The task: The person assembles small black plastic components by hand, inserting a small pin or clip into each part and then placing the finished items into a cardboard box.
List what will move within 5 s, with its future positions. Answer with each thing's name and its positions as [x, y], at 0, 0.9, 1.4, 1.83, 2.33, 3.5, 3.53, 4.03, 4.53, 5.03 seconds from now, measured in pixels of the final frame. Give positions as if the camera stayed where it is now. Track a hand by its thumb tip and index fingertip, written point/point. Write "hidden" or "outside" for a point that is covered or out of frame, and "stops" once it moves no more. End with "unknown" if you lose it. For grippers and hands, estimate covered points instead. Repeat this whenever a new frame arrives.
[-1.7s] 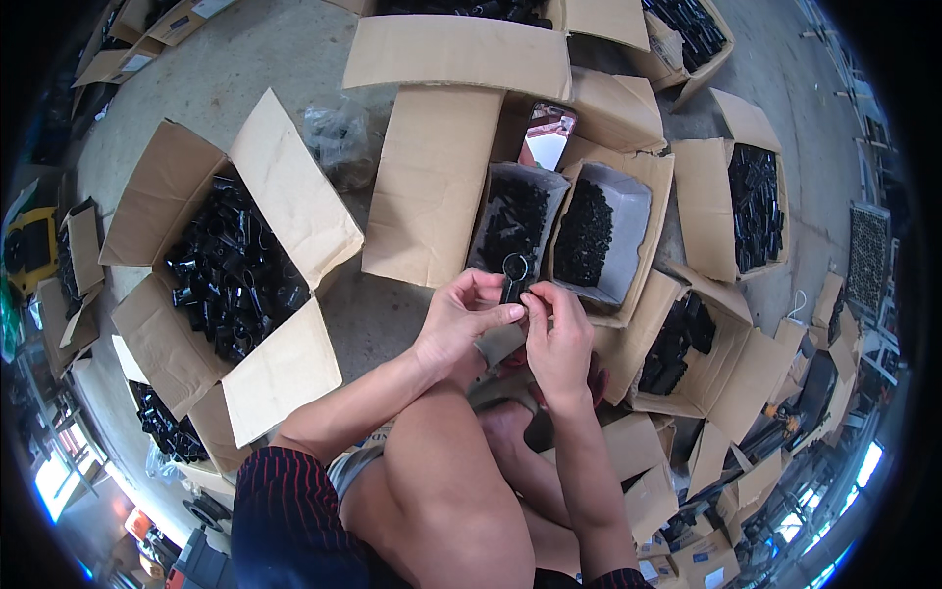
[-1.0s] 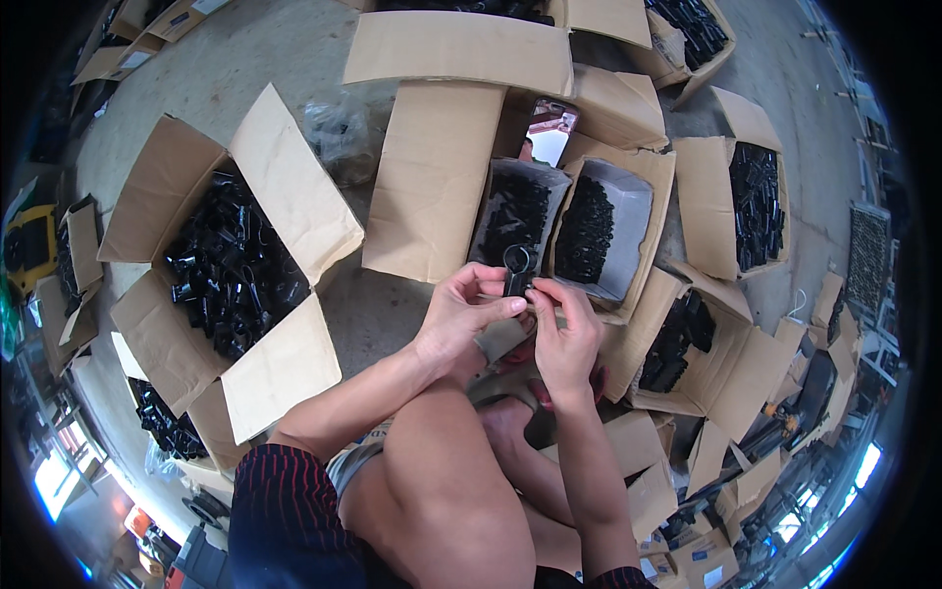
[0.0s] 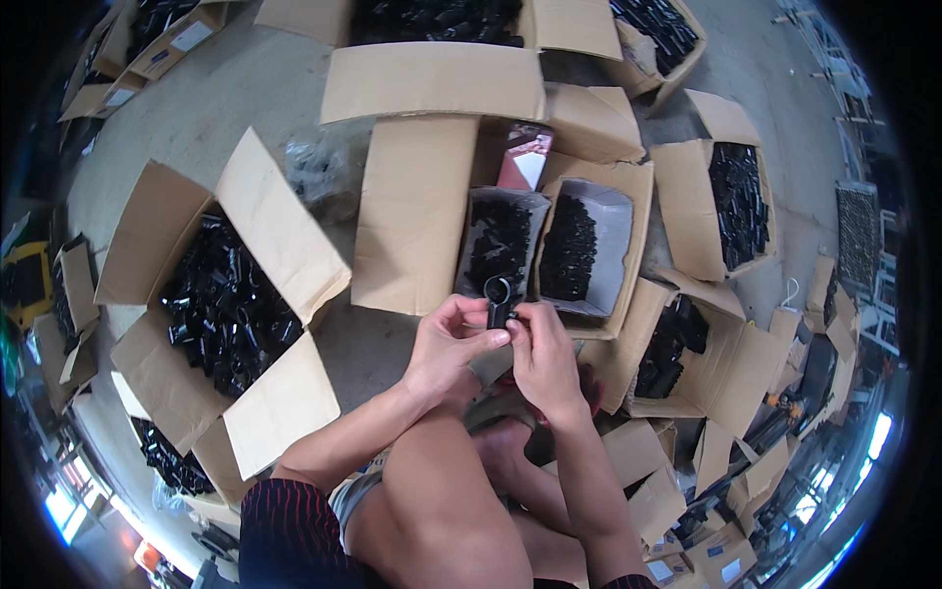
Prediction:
black pipe clamp: hidden hidden hidden hidden hidden [532, 318] [527, 319] [518, 314] [504, 339] [512, 331]
left hand: [502, 336]/[491, 307] [491, 335]/[485, 315] [218, 300]/[239, 278] [298, 305]/[313, 293] [490, 292]/[490, 287] [528, 337]/[540, 328] [523, 338]/[535, 329] [503, 326]/[514, 306] [506, 359]/[516, 317] [509, 372]/[511, 304]
right hand: [513, 321]/[521, 315] [514, 328]/[520, 337] [675, 357]/[675, 352] [669, 347]/[670, 343] [667, 341]/[668, 345] [542, 326]/[546, 307] [540, 328]/[542, 308] [532, 331]/[541, 302] [507, 351]/[518, 317] [503, 345]/[528, 316]

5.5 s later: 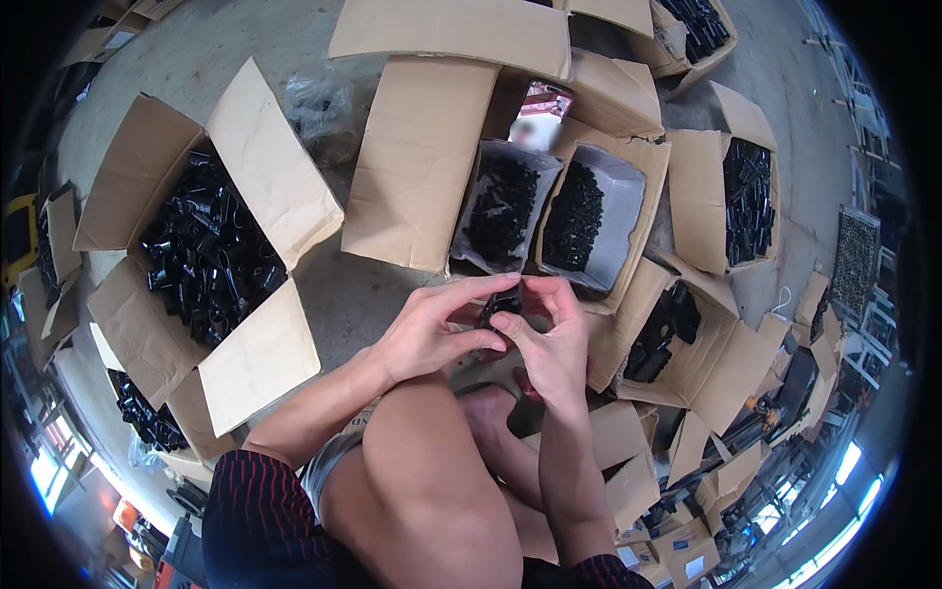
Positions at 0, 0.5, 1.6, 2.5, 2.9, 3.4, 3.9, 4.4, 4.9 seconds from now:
black pipe clamp: [502, 306] [448, 294] [468, 271] [501, 272] [483, 261] [493, 275] [489, 262] [500, 255] [496, 255]
left hand: [496, 345]/[510, 276] [460, 317]/[446, 256] [480, 299]/[456, 227] [496, 302]/[498, 258] [484, 290]/[483, 271] [495, 309]/[488, 283] [496, 298]/[484, 268] [504, 292]/[492, 260] [503, 293]/[490, 259]
right hand: [491, 314]/[517, 286] [492, 226]/[487, 217] [500, 279]/[506, 271] [506, 282]/[505, 266] [585, 245]/[583, 234] [578, 241]/[572, 235] [566, 241]/[568, 231] [518, 275]/[525, 263] [516, 278]/[523, 265]

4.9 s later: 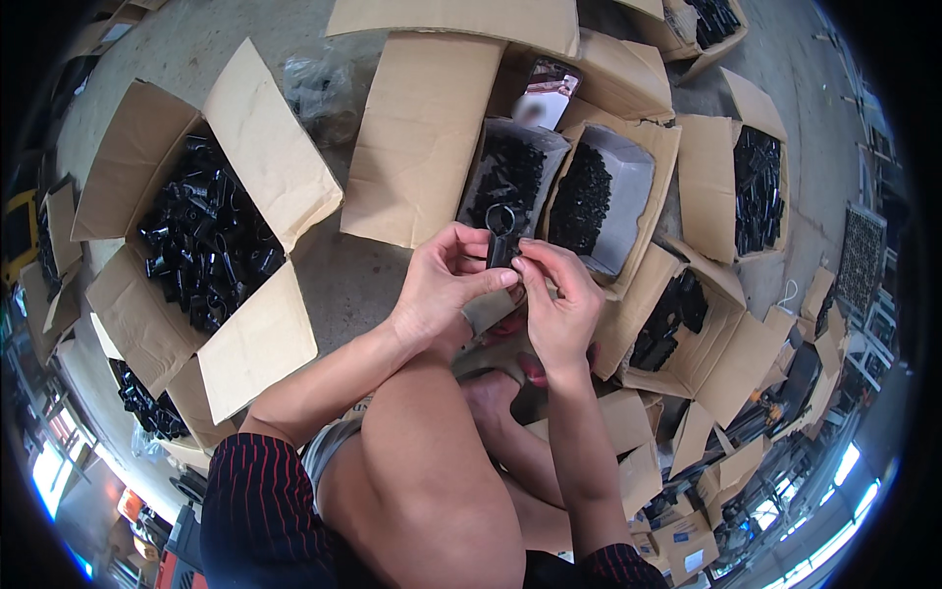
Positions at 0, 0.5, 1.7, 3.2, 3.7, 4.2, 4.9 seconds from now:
black pipe clamp: [502, 236] [505, 239] [506, 241] [177, 218] hidden hidden hidden
black pipe clamp: hidden hidden hidden hidden hidden [562, 279] [522, 277]
left hand: [509, 276]/[495, 240] [509, 278]/[499, 248] [513, 286]/[497, 243] [170, 228]/[177, 216] [447, 237]/[432, 183] [539, 318]/[568, 253] [517, 318]/[528, 241]
right hand: [522, 260]/[530, 247] [529, 264]/[532, 253] [519, 258]/[530, 261] [663, 325]/[667, 318] [670, 330]/[678, 327] [545, 300]/[564, 293] [527, 296]/[537, 288]

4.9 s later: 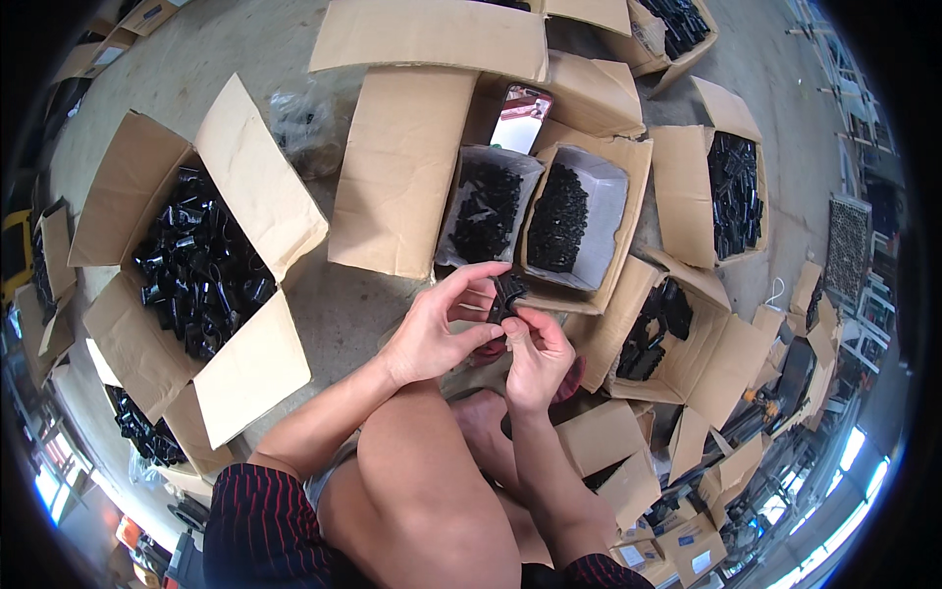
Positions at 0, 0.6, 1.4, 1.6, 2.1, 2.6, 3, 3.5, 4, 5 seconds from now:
black pipe clamp: [503, 297] [500, 299] [505, 318] [499, 306] [489, 314] [486, 325] [497, 317] [488, 315] [450, 306] [438, 234]
left hand: [500, 337]/[507, 263] [497, 336]/[516, 270] [491, 343]/[506, 266] [487, 345]/[505, 270] [489, 352]/[502, 275] [486, 361]/[499, 287] [490, 357]/[504, 275] [488, 356]/[502, 279] [463, 335]/[451, 271] [425, 237]/[423, 197]
right hand: [508, 315]/[518, 307] [509, 312]/[512, 311] [528, 291]/[528, 288] [518, 305]/[515, 288] [502, 311]/[504, 288] [494, 338]/[490, 309] [510, 326]/[515, 292] [495, 324]/[508, 288] [512, 216]/[511, 205] [490, 198]/[494, 193]

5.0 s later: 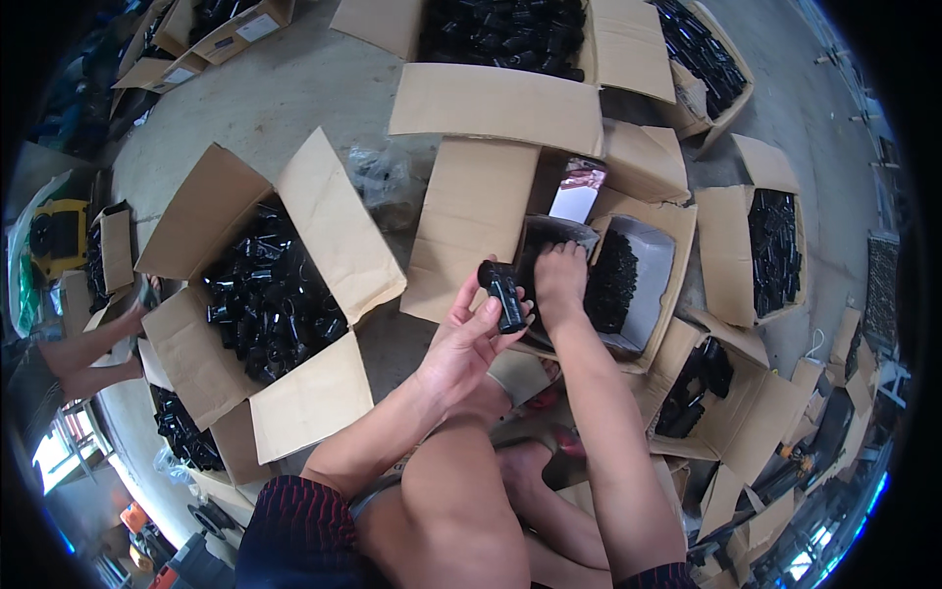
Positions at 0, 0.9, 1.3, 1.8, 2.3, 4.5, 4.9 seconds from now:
black pipe clamp: [503, 296] [523, 315] [528, 325] [531, 327] [524, 336] [758, 503] [745, 509]
left hand: [493, 299]/[491, 261] [532, 341]/[513, 278] [537, 352]/[526, 287] [523, 343]/[524, 312] [524, 341]/[520, 317] [746, 478]/[753, 455] [736, 518]/[746, 489]
right hand: [549, 261]/[553, 256] [545, 323]/[548, 317] [544, 340]/[547, 327] [543, 333]/[540, 325] [600, 293]/[602, 283] [747, 556]/[757, 543] [740, 535]/[748, 519]

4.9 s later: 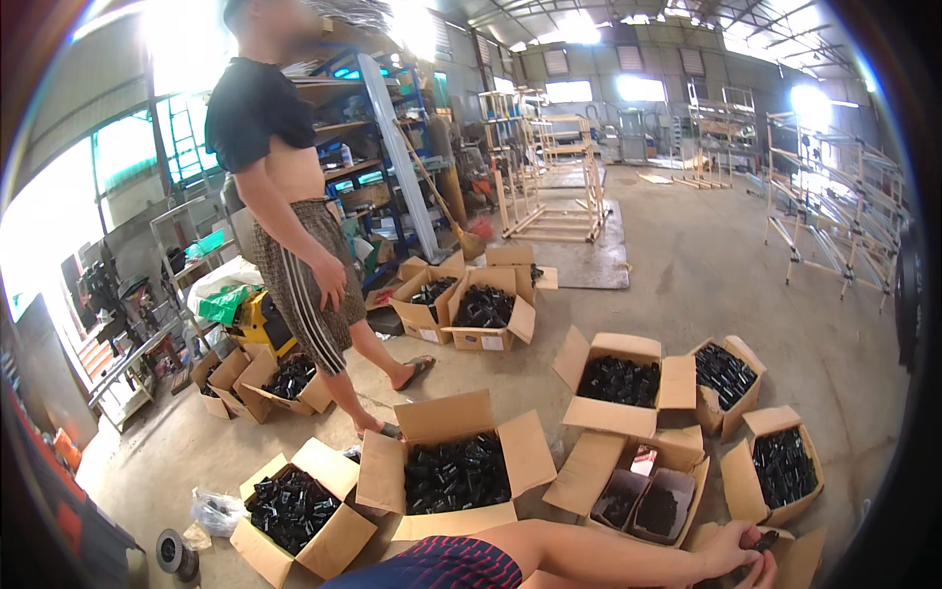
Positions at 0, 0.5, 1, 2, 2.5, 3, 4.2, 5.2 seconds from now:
black pipe clamp: [761, 543] [769, 551] [763, 550] [589, 437] hidden hidden hidden hidden
black pipe clamp: hidden hidden hidden hidden hidden [645, 536] [623, 517] [622, 514]
left hand: [758, 555]/[757, 537] [759, 562]/[757, 547] [754, 563]/[754, 545] [586, 434]/[589, 432] [474, 477]/[468, 474] [629, 550]/[639, 537] [616, 528]/[620, 516] [615, 528]/[625, 512]
right hand: [766, 557]/[771, 552] [777, 561]/[763, 569] [767, 563]/[753, 570] [758, 572]/[748, 582] outside/[727, 586] [641, 543]/[648, 542] [627, 513]/[628, 512] [630, 511]/[629, 507]

